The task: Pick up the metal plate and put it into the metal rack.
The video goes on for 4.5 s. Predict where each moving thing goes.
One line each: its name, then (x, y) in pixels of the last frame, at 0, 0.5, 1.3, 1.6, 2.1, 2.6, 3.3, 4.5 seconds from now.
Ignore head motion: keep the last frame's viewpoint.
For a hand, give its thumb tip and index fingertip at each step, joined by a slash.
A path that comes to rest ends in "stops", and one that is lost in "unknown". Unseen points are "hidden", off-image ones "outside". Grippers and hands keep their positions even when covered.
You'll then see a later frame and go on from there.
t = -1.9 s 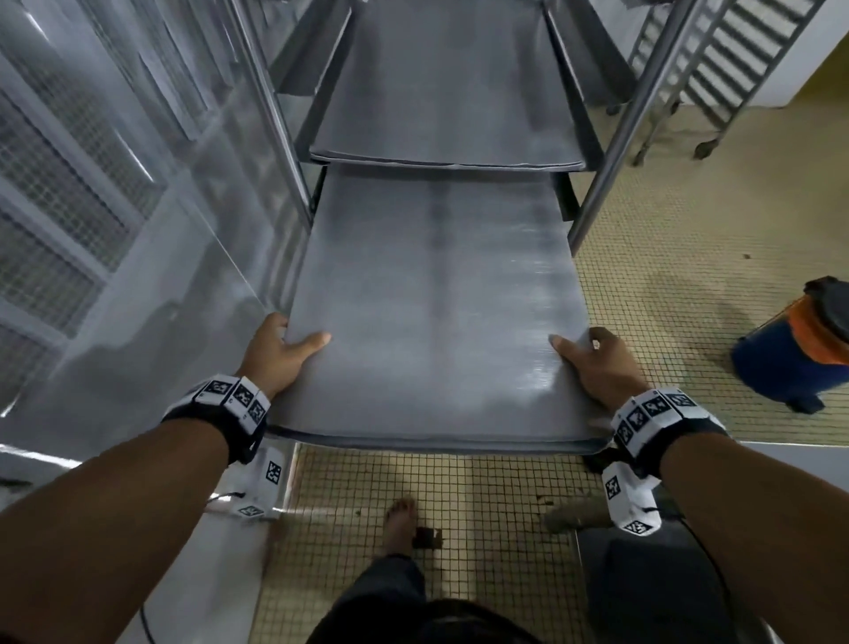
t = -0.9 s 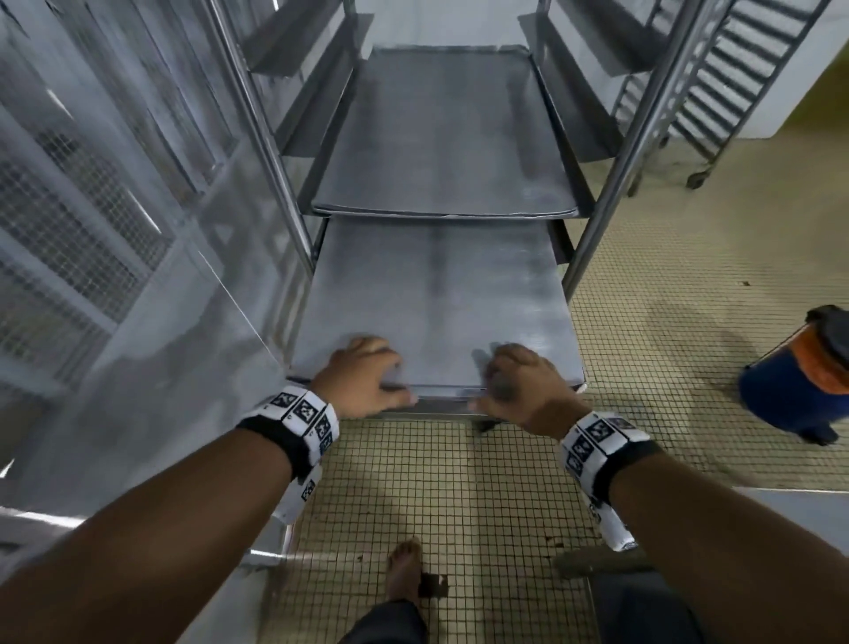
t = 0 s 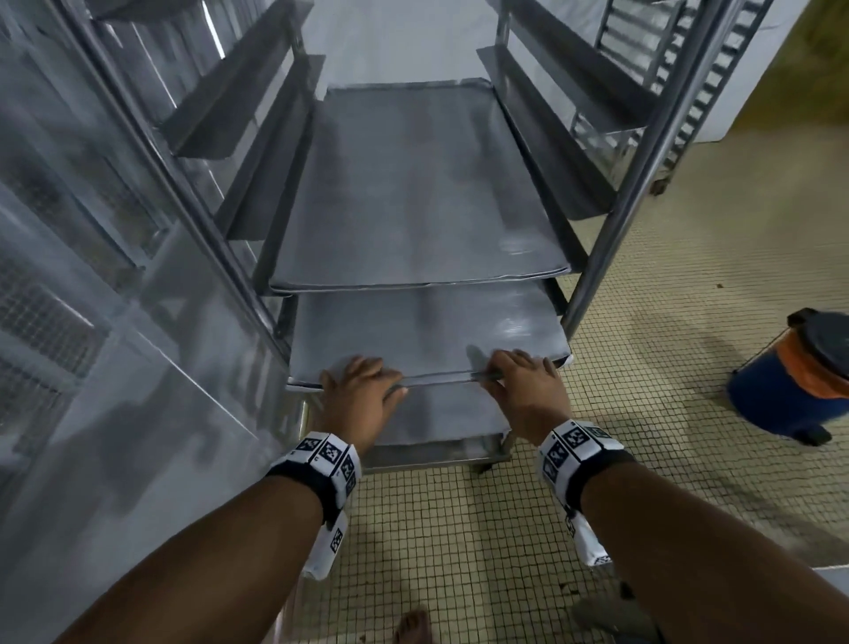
flat metal baking plate: (427, 325) (416, 310) hidden hidden hidden hidden hidden hidden
left hand: (403, 387)/(400, 376) (399, 342)/(395, 332) outside outside outside outside outside outside
right hand: (481, 377)/(489, 376) (502, 366)/(508, 341) outside outside outside unknown

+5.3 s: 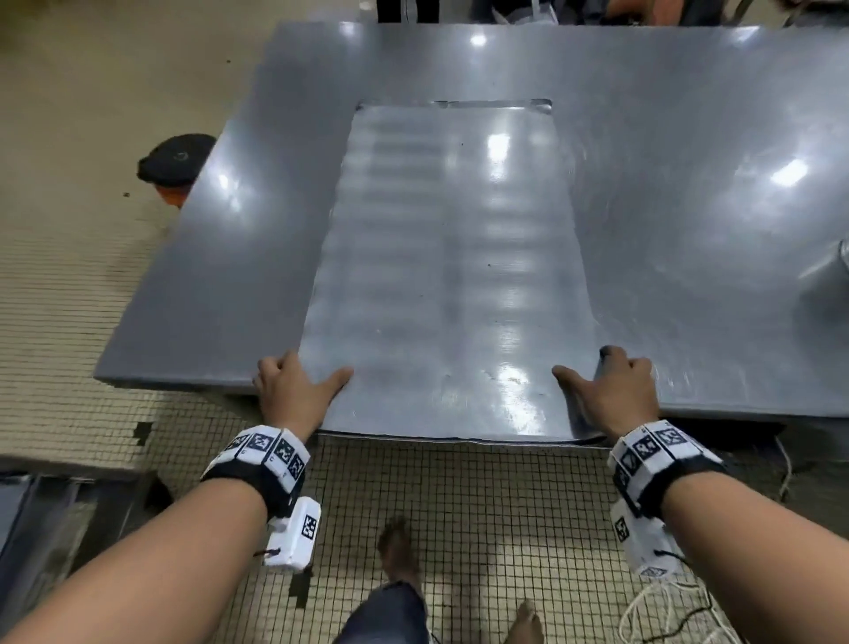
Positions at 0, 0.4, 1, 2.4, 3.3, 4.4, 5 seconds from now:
flat metal baking plate: (451, 255) (504, 316) (527, 355) outside outside outside outside
left hand: (352, 372)/(307, 361) (398, 450)/(346, 433) (397, 473)/(372, 471) outside outside outside outside
right hand: (557, 370)/(604, 355) (620, 417)/(664, 398) (665, 421)/(667, 432) (313, 151)/(333, 160) (161, 551)/(209, 500) (21, 581)/(90, 523) outside

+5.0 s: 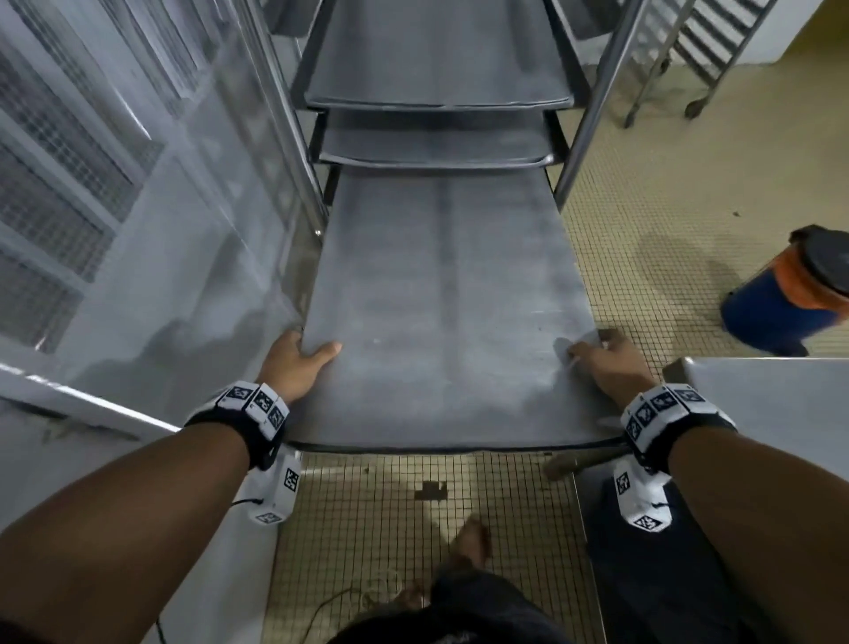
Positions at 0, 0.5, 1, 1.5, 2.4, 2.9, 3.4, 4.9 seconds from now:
flat metal baking plate: (435, 137) (435, 137) (435, 137) (435, 137) (435, 137) (435, 137) (435, 137) (446, 58)
flat metal baking plate: (448, 292) (444, 259) (440, 238) (444, 224) (443, 205) (437, 199) (439, 176) (448, 76)
tall wheeled metal rack: (438, 80) (438, 80) (438, 80) (438, 80) (438, 80) (438, 80) (440, 30) outside
left hand: (341, 342)/(331, 343) (347, 295)/(331, 291) (355, 241)/(338, 244) (385, 252)/(360, 229) (400, 243)/(395, 249) (394, 212)/(391, 211) (315, 135)/(284, 145) outside
right hand: (568, 345)/(580, 354) (542, 287)/(563, 288) (524, 235)/(545, 243) (504, 243)/(529, 226) (484, 242)/(478, 234) (476, 211)/(471, 201) (583, 115)/(608, 135) outside

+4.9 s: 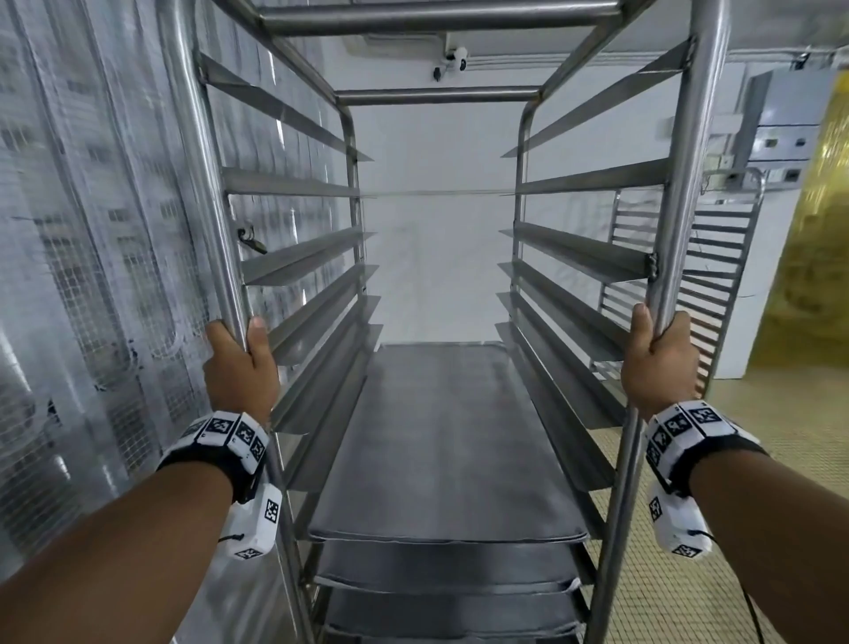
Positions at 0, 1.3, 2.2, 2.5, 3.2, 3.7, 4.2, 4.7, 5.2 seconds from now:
flat metal baking plate: (448, 564) (437, 448) (434, 420) (424, 406) (428, 373) (442, 355) (443, 339) (442, 324) (443, 313)
flat metal baking plate: (451, 612) (437, 458) (436, 425) (421, 409) (426, 374) (443, 353) (444, 337) (442, 321) (443, 309)
tall wheeled metal rack: (444, 372) (441, 325) (435, 311) (431, 306) (435, 294) (442, 284) (442, 278) (444, 269) (445, 263)
left hand: (250, 322)/(232, 333) (312, 284)/(296, 294) (316, 275)/(303, 282) (319, 270)/(306, 276) (342, 254)/(332, 262) (361, 252)/(351, 259) (371, 246)/(359, 251) (379, 242)/(370, 247) (385, 239)/(377, 243)
right hand: (643, 306)/(653, 331) (581, 274)/(591, 292) (553, 269)/(563, 284) (538, 264)/(550, 278) (528, 256)/(538, 267) (528, 248)/(537, 259) (522, 244)/(528, 254) (514, 240)/(521, 249) (508, 235)/(514, 244)

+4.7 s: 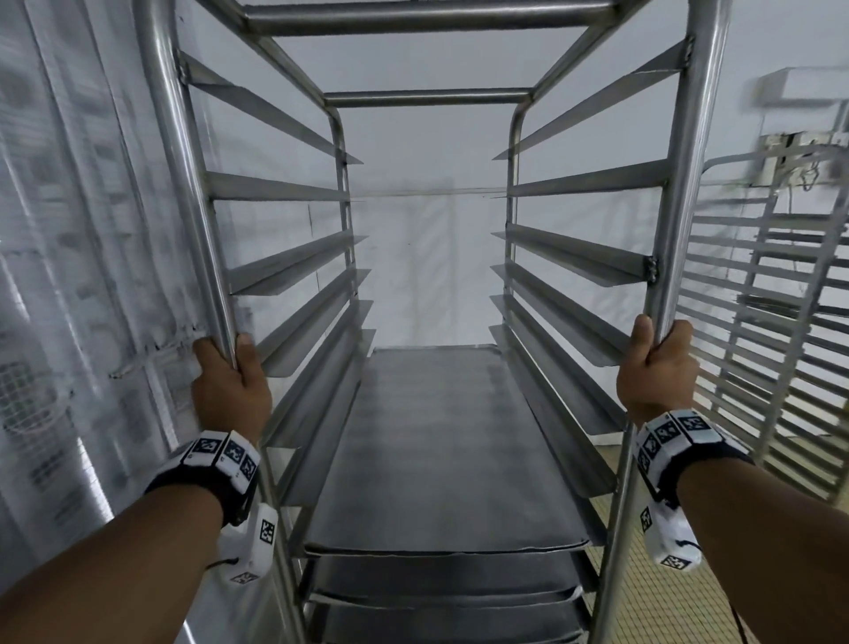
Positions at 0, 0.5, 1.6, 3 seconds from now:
flat metal baking plate: (444, 578) (441, 476) (459, 371) (439, 336)
flat metal baking plate: (447, 624) (442, 501) (462, 385) (440, 348)
tall wheeled metal rack: (440, 372) (438, 331) (451, 287) (436, 271)
left hand: (242, 335)/(222, 344) (289, 304)/(273, 313) (354, 267)/(341, 278) (361, 255)/(351, 264)
right hand: (651, 319)/(663, 342) (601, 291)/(613, 310) (555, 259)/(564, 271) (518, 248)/(528, 260)

